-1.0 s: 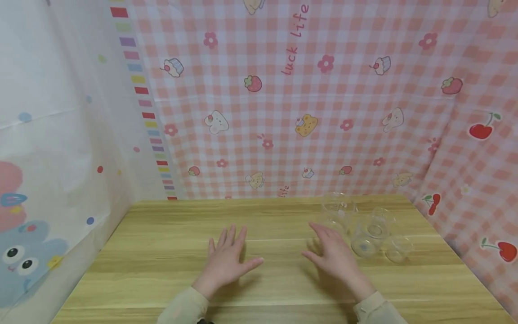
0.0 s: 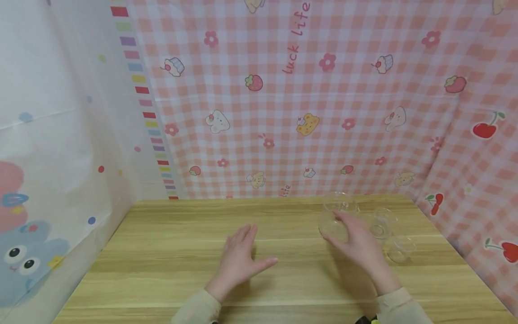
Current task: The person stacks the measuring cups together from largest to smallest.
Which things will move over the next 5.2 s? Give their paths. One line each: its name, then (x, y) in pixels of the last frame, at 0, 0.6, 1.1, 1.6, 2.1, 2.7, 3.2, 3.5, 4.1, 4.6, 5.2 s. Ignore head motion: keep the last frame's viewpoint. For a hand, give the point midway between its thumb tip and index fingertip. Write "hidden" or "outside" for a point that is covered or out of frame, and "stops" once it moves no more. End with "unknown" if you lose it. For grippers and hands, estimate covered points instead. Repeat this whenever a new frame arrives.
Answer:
large clear measuring cup: (336, 215) (336, 215) (336, 215) (336, 215) (336, 215) (336, 215) (329, 218) (320, 221) (301, 227) (290, 234) (283, 238)
left hand: (264, 238) (270, 239) (273, 239) (280, 236) (284, 234) (288, 233) (292, 230) (292, 225) (288, 222) (289, 224) (282, 229)
right hand: (324, 221) (333, 211) (334, 207) (333, 204) (331, 203) (328, 200) (321, 202) (315, 204) (298, 212) (286, 220) (278, 224)

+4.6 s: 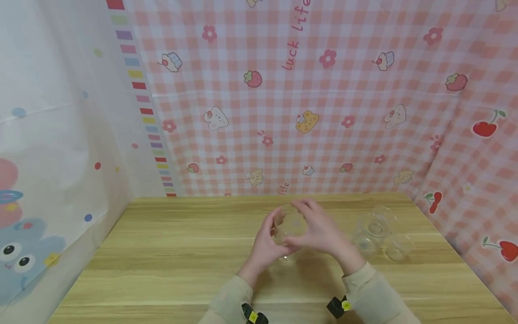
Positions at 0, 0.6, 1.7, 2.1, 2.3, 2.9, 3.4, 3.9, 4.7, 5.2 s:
large clear measuring cup: (289, 232) (282, 236) (275, 238) stops
left hand: (287, 223) (281, 227) (272, 228) stops
right hand: (285, 218) (277, 222) (270, 225) (277, 225) (280, 226) (291, 229) (306, 229) (325, 227) (351, 225) (358, 225)

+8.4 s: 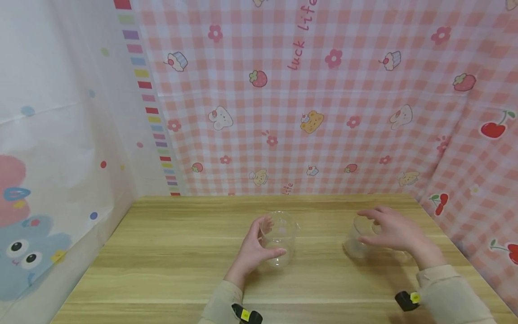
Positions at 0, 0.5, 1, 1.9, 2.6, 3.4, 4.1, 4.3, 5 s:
medium clear measuring cup: (361, 238) (353, 236) (343, 234) (334, 226) (328, 217) (321, 206) (306, 204) (298, 205) (286, 210)
right hand: (352, 224) (344, 222) (335, 219) (325, 214) (320, 205) (311, 195) (296, 194) (291, 195) (279, 199)

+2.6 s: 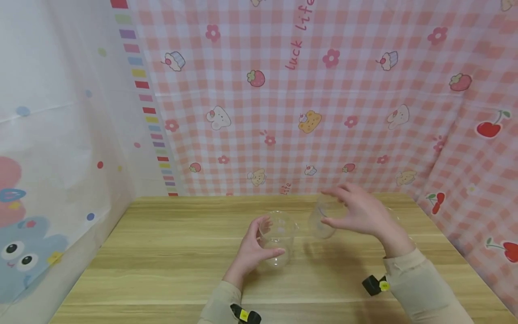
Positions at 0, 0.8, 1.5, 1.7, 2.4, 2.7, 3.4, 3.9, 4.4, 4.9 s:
medium clear measuring cup: (326, 217) (319, 205) (304, 203) (297, 205) (284, 210) (281, 214) (279, 221) (278, 227) (277, 231) (276, 234)
right hand: (319, 205) (309, 194) (294, 194) (289, 195) (277, 199) (274, 202) (272, 209) (269, 213) (267, 218) (266, 221)

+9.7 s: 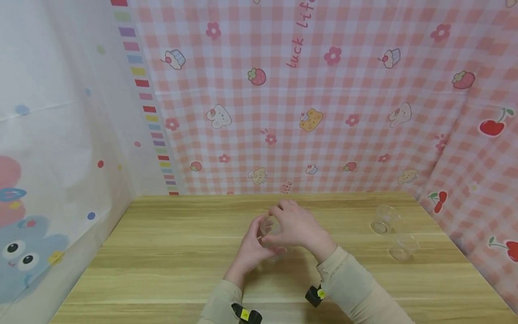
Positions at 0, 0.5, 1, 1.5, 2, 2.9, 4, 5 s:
right hand: (265, 225) (265, 225) (265, 225) (265, 225) (265, 226) (268, 223) (281, 215) (302, 214)

